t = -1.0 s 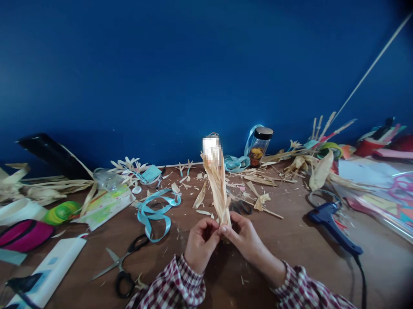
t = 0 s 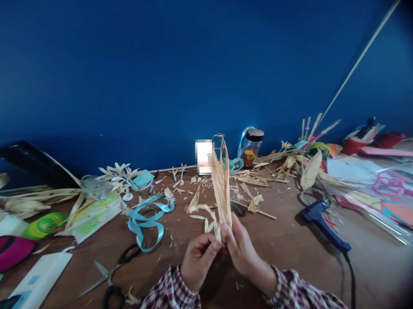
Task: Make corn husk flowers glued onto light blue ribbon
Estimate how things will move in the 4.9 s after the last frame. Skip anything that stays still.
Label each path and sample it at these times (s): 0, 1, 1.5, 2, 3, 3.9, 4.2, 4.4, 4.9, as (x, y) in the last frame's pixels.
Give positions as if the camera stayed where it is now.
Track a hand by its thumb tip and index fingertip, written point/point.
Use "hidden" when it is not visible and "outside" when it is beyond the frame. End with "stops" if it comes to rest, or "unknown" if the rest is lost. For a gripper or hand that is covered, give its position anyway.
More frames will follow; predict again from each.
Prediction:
dried corn husk bundle: (222, 189) (218, 193) (248, 179) (267, 173) stops
long corn husk strip: (214, 220) (225, 233) (228, 233) (222, 223) (225, 218) (234, 225) (237, 224) (240, 223) (221, 211)
left hand: (220, 241)/(222, 254) (219, 244)/(220, 259) (217, 238)/(218, 246) (213, 233)/(214, 238) (220, 233)/(219, 239) (225, 243)/(224, 247) (226, 246)/(223, 250) (223, 244)/(221, 247) (214, 230)/(212, 236)
right hand: (223, 224)/(221, 229) (226, 224)/(222, 230) (250, 207)/(236, 211) (266, 171)/(275, 164) (231, 206)/(232, 215) (246, 198)/(244, 202) (254, 193)/(251, 199) (264, 189)/(261, 196) (222, 216)/(221, 220)

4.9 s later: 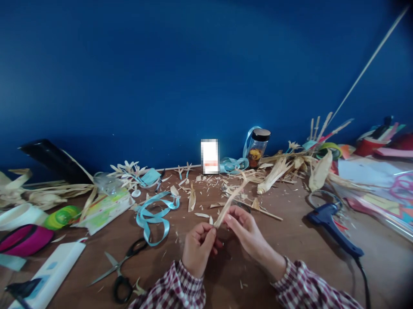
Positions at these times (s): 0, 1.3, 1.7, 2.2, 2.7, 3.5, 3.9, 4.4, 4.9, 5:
long corn husk strip: (226, 209) (217, 221) (205, 216) (200, 220) (223, 227) (230, 221) (230, 220) (228, 216) (230, 216) (231, 217)
left hand: (219, 227)/(217, 233) (217, 232)/(217, 236) (212, 225)/(213, 219) (202, 218)/(208, 222) (220, 231)/(218, 254) (223, 231)/(222, 247) (226, 235)/(226, 244) (221, 233)/(222, 242) (224, 234)/(225, 245) (224, 235)/(225, 246)
right hand: (226, 213)/(225, 218) (221, 230)/(223, 235) (216, 233)/(219, 237) (215, 242)/(216, 244) (220, 236)/(214, 234) (220, 226)/(216, 232) (227, 213)/(223, 225) (220, 228)/(218, 230) (228, 213)/(225, 224) (231, 208)/(228, 219)

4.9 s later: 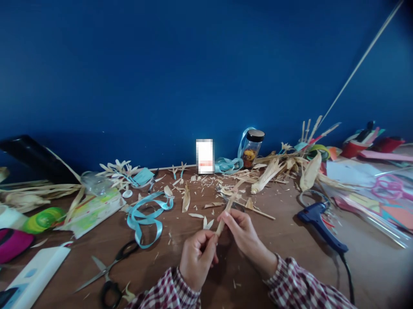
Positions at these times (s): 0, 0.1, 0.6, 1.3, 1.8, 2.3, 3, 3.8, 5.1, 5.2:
long corn husk strip: (225, 216) (226, 217) (221, 219) (220, 215) (217, 222) (211, 221) (206, 217) (209, 219) stops
left hand: (219, 235)/(219, 245) (219, 235)/(219, 246) (215, 233)/(214, 244) (216, 234)/(217, 241) (216, 235)/(216, 236) (212, 231)/(212, 232) (210, 228)/(211, 229) (211, 230)/(211, 233) stops
right hand: (223, 213)/(220, 223) (226, 208)/(223, 219) (215, 223)/(216, 231) (215, 223)/(217, 229) unknown

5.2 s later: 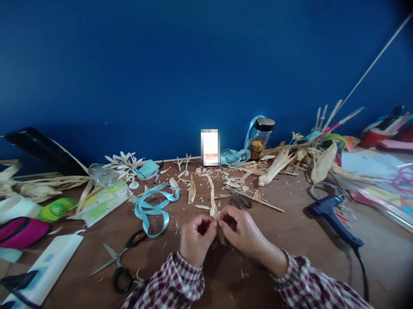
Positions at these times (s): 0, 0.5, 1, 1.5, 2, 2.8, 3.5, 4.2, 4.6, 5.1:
long corn husk strip: (215, 211) (216, 211) (217, 212) (218, 215) (219, 215) (213, 207) (198, 201) (219, 220) (214, 209) (231, 212)
left hand: (216, 222)/(216, 226) (218, 222)/(217, 224) (220, 223)/(218, 227) (222, 225)/(218, 228) (218, 221)/(218, 226) (200, 226)/(198, 228) (208, 210)/(209, 209) (217, 223)/(220, 222) (210, 213)/(214, 219) (227, 228)/(228, 242)
right hand: (221, 223)/(220, 225) (222, 221)/(220, 224) (222, 222)/(222, 225) (222, 224)/(223, 228) (220, 220)/(223, 226) (254, 192)/(254, 200) (260, 180)/(257, 168) (232, 215)/(224, 216) (219, 221)/(211, 212) (225, 219)/(224, 222)

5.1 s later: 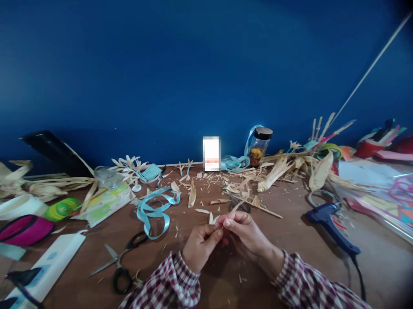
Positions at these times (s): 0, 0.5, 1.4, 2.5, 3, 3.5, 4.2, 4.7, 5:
long corn husk strip: (230, 215) (230, 213) (223, 225) (226, 228) (224, 232) (229, 234) (223, 225) (229, 221) (222, 218)
left hand: (226, 230)/(227, 245) (225, 226)/(231, 236) (228, 243)/(221, 241) (231, 239)/(228, 240) (230, 232)/(235, 241) (234, 245)/(229, 245) (228, 239)/(227, 242) (232, 241)/(230, 246) (228, 238)/(226, 246)
right hand: (224, 222)/(223, 224) (227, 214)/(218, 220) (223, 231)/(216, 232) (221, 240)/(222, 225) (224, 229)/(213, 220) (229, 225)/(221, 211) (229, 220)/(224, 224) (230, 217)/(230, 220) (226, 225)/(216, 231)

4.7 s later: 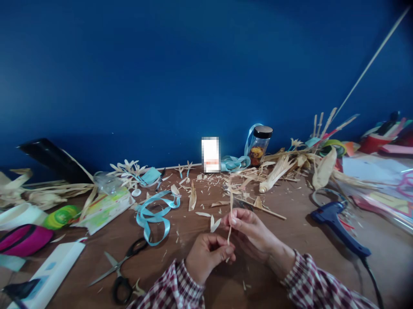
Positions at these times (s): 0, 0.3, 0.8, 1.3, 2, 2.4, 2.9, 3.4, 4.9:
long corn husk strip: (230, 225) (223, 222) (231, 219) (231, 224) (230, 222) (230, 224) (232, 227) (232, 231) (196, 209)
left hand: (233, 247)/(232, 251) (230, 243)/(228, 251) (234, 244)/(237, 247) (237, 257)/(233, 258) (222, 237)/(233, 246) (235, 252)/(232, 256) (231, 252)/(233, 252) (236, 256)/(232, 257) (210, 226)/(209, 224)
right hand: (231, 221)/(232, 224) (227, 230)/(217, 237) (228, 228)/(231, 230) (228, 231)/(231, 234) (229, 232)/(227, 237) (228, 232)/(230, 235) (233, 233)/(233, 237) (230, 230)/(233, 234) (217, 237)/(218, 244)

